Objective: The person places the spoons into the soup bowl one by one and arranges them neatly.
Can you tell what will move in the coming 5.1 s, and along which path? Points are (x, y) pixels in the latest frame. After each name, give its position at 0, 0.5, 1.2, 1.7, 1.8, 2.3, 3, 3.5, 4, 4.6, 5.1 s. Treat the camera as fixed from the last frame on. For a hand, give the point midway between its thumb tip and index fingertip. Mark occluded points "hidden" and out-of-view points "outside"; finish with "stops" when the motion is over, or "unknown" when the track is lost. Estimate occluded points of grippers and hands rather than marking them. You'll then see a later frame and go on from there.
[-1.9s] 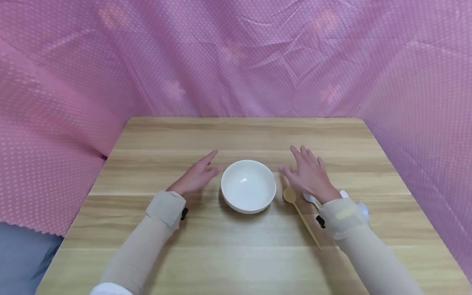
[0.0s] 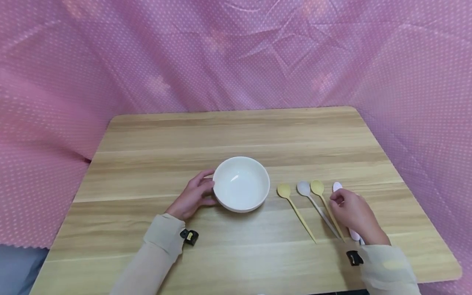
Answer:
yellow long-handled spoon: (327, 208) (327, 208) (324, 206) (322, 206) (322, 205) (326, 202) (330, 192) (330, 187) (331, 184) (330, 177) (317, 170)
right hand: (327, 201) (329, 216) (328, 222) (327, 223) (328, 222) (333, 216) (337, 198) (338, 188) (340, 183) (340, 175) (328, 169)

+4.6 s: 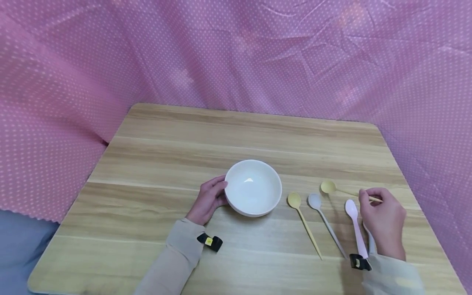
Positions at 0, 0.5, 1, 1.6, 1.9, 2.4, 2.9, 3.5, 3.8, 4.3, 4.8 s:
yellow long-handled spoon: (350, 193) (337, 185) (326, 178) (316, 176) (314, 176) (309, 175) (300, 180) (285, 185) (279, 186) (273, 186) (267, 187)
right hand: (360, 192) (349, 184) (337, 177) (326, 175) (325, 174) (320, 173) (311, 177) (294, 180) (289, 181) (283, 181) (277, 181)

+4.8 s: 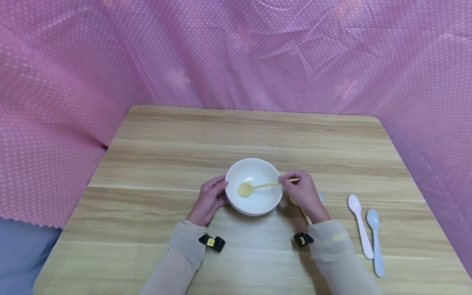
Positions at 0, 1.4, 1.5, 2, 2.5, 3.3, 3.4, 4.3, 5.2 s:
right hand: (277, 179) (279, 181) (280, 182) (288, 185) (298, 189) (314, 198) (315, 198) (326, 210) (334, 222)

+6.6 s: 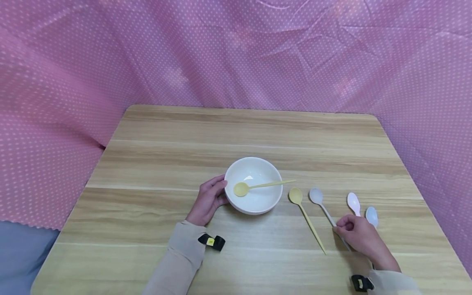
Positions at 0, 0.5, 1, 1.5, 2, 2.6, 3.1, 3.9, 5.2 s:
gray long-handled spoon: (330, 218) (329, 218) (328, 218) (330, 216) (334, 213) (337, 205) (337, 203) (336, 201) (336, 199)
right hand: (332, 228) (331, 229) (331, 229) (332, 227) (335, 221) (339, 209) (341, 205) (341, 201) (342, 198)

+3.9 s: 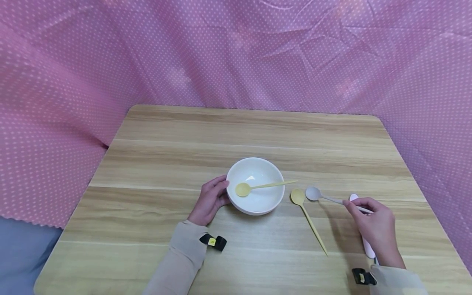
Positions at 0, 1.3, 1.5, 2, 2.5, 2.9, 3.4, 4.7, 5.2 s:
gray long-handled spoon: (339, 202) (339, 199) (337, 200) (336, 200) (331, 200) (325, 199) (315, 197) (280, 197) (273, 197)
right hand: (344, 202) (345, 198) (343, 199) (341, 198) (338, 199) (332, 198) (321, 195) (288, 195) (280, 194)

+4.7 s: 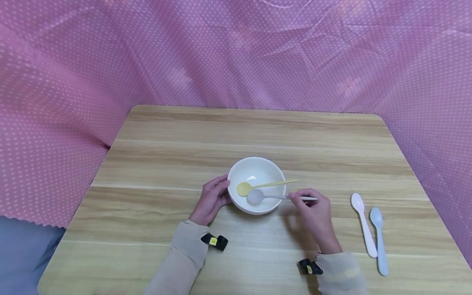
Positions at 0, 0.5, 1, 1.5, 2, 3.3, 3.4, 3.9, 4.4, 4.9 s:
gray long-handled spoon: (281, 197) (274, 197) (272, 194) (269, 186) stops
right hand: (289, 195) (281, 194) (279, 191) (276, 185) (276, 186) (302, 192) (304, 193) (309, 198) (312, 203) (317, 212)

